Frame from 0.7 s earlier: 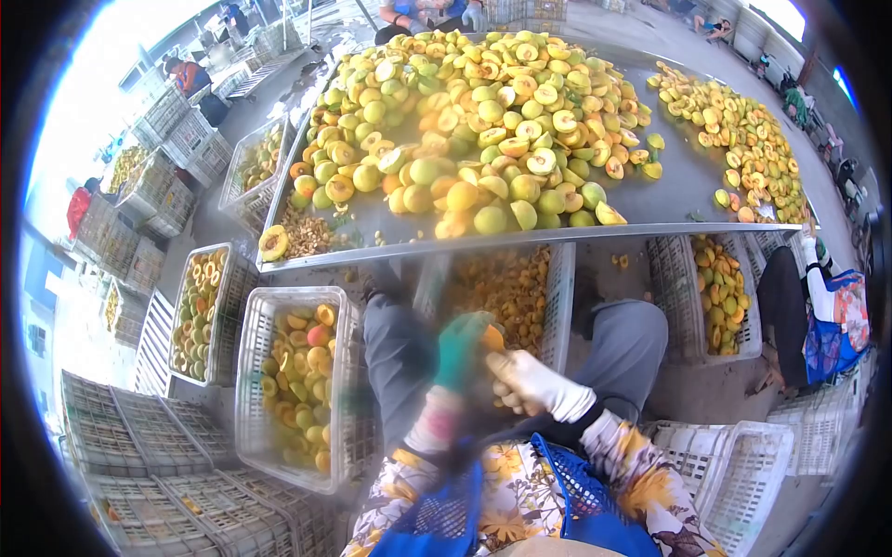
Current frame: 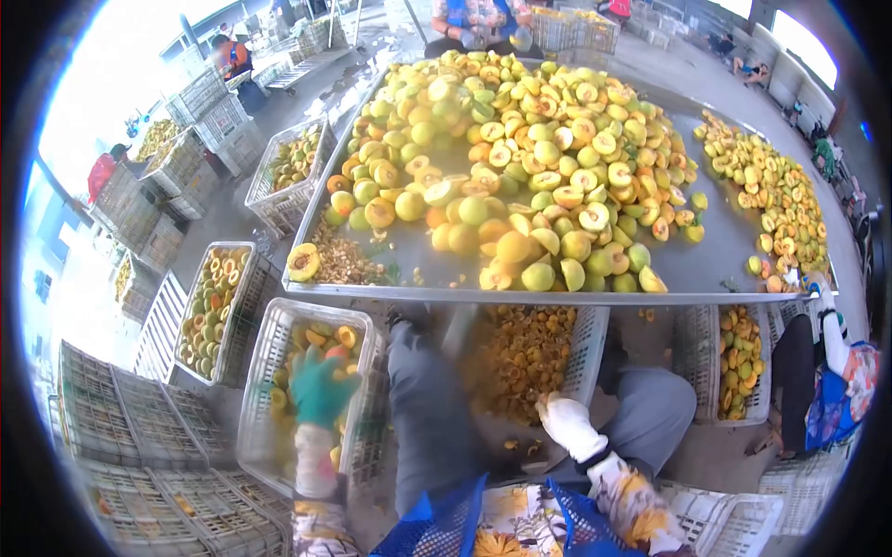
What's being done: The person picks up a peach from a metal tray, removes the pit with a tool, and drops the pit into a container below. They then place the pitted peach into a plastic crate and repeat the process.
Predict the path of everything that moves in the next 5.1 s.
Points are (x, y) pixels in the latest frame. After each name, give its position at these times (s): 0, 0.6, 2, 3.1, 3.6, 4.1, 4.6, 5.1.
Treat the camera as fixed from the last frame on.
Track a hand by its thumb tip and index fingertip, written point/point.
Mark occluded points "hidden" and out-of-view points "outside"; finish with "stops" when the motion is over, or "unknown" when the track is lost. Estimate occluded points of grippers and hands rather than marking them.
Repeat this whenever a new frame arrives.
yellow peach half: (464, 240) (464, 240) (490, 368) hidden hidden hidden hidden hidden
yellow-green peach half: (474, 210) (474, 210) (474, 210) (474, 210) (477, 365) (471, 362) (470, 355) (470, 364)
small metal pitting tool: (541, 404) (543, 392) (491, 388) (534, 382) (496, 373) (485, 376) stops
left hand: (353, 370)/(345, 356) (439, 253)/(430, 235) (476, 354)/(487, 350) (472, 248)/(460, 244) (441, 342)/(472, 329) (456, 350)/(468, 341) (469, 354)/(471, 334) (464, 347)/(469, 343)
right hand: (538, 411)/(548, 408) (541, 392)/(548, 388) (495, 384)/(488, 414) (530, 388)/(535, 385) (495, 385)/(504, 385) (485, 386)/(485, 387) (475, 392)/(479, 377) (489, 396)/(496, 390)

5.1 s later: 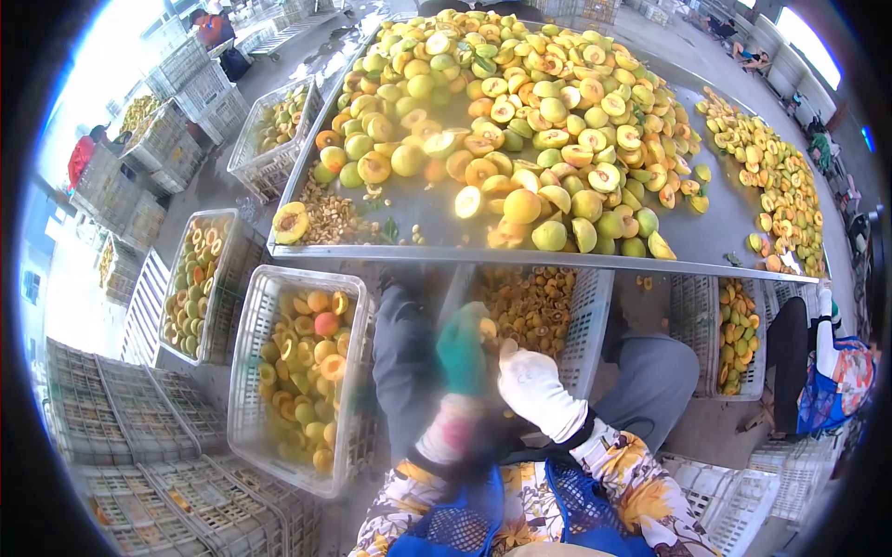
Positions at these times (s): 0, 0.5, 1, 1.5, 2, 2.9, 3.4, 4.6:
pale yellow peach half: (468, 202) (468, 202) (468, 202) (468, 202) (468, 202) (468, 202) (478, 213) (512, 378)
small metal pitting tool: (499, 345) (489, 351) (486, 355) (490, 361) (486, 364) (540, 354) (555, 348) (529, 386)
left hand: (474, 311)/(479, 306) (465, 325)/(474, 314) (472, 328)/(474, 317) (475, 334)/(475, 324) (467, 329)/(477, 325) (353, 327)/(345, 311) (473, 220)/(469, 196) (492, 340)/(519, 345)
right hand: (501, 365)/(508, 358) (484, 361)/(496, 359) (486, 351)/(484, 376) (480, 355)/(486, 372) (490, 357)/(501, 385) (541, 367)/(548, 348) (553, 356)/(559, 351) (524, 400)/(539, 392)

